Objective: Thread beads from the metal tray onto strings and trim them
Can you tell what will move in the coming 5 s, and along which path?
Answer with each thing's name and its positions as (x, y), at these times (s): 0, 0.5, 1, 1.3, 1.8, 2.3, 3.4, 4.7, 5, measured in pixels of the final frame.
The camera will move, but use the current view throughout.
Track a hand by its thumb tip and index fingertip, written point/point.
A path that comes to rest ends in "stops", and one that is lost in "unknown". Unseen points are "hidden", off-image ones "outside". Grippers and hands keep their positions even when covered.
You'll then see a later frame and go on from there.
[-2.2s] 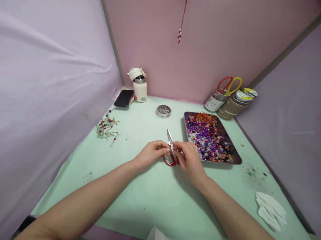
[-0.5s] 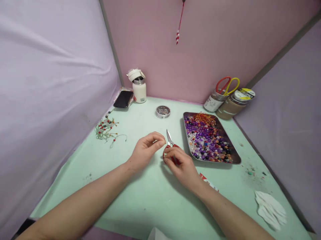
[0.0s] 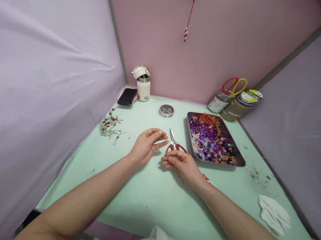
clear string with small clear beads: (166, 157) (169, 149) (174, 159) (170, 169) (170, 165) (172, 158) (173, 161) (166, 168) (166, 168)
left hand: (162, 132)/(162, 134) (168, 137)/(168, 140) (179, 153)/(178, 155) (180, 154)/(178, 156) (178, 151)/(177, 154) (176, 148)/(176, 151) (176, 148)/(176, 152) (178, 153)/(177, 157) (178, 153)/(176, 157)
right hand: (168, 156)/(166, 155) (173, 153)/(169, 149) (180, 151)/(178, 155) (181, 148)/(179, 151) (178, 149)/(178, 151) (197, 139)/(195, 141) (199, 137)/(198, 141) (183, 144)/(183, 143) (183, 145)/(182, 143)

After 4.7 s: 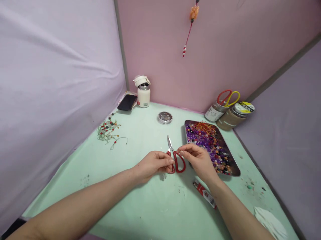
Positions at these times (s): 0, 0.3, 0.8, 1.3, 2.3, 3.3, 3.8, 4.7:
clear string with small clear beads: (163, 175) (163, 176) (162, 177) (162, 176) (166, 164) stops
left hand: (175, 161)/(174, 165) (175, 161)/(173, 165) (176, 161)/(173, 165) (176, 162)/(173, 165) (173, 155)/(172, 160) stops
right hand: (180, 151)/(180, 150) (180, 152)/(179, 151) (179, 153)/(178, 152) (178, 154)/(177, 154) (199, 141)/(197, 141) (194, 145)/(192, 147) (199, 141)/(197, 141) (181, 151)/(180, 149)

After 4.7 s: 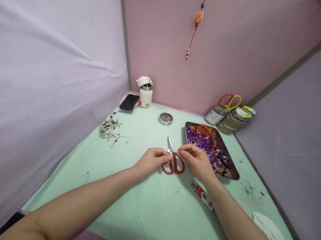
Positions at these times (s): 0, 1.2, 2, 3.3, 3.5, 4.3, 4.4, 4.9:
clear string with small clear beads: (167, 165) (167, 165) (166, 166) (167, 168) (165, 171) (164, 170) (165, 171) (169, 170)
right hand: (181, 152)/(180, 150) (178, 152)/(178, 152) (177, 153)/(177, 153) (176, 156)/(174, 159) (176, 157)/(174, 160) (188, 148)/(186, 149) (198, 141)/(196, 142) (196, 145)/(194, 148)

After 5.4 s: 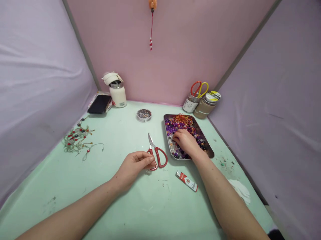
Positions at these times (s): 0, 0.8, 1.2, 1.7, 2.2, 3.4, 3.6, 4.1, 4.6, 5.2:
clear string with small clear beads: (148, 171) (145, 175) (144, 175) (143, 175) (143, 174) (142, 168) (139, 168) (143, 169) stops
left hand: (155, 157)/(155, 161) (153, 157)/(153, 162) (151, 157)/(153, 162) (151, 157)/(153, 162) (150, 158)/(152, 162) (146, 152)/(147, 155) (144, 150)/(145, 155) (149, 153)/(149, 157) stops
right hand: (175, 137)/(174, 140) (159, 147)/(158, 148) (157, 149)/(156, 150) (157, 149)/(157, 149) (157, 149)/(157, 150) (153, 142)/(153, 142) (150, 142)/(151, 142) (151, 145)/(151, 145) stops

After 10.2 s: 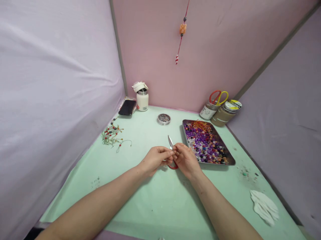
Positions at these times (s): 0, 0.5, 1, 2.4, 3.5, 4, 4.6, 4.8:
clear string with small clear beads: (165, 167) (165, 167) (165, 167) (168, 159) (172, 152) (173, 155) stops
left hand: (176, 152)/(173, 156) (176, 151)/(173, 155) (176, 152)/(173, 156) (171, 147)/(171, 149) stops

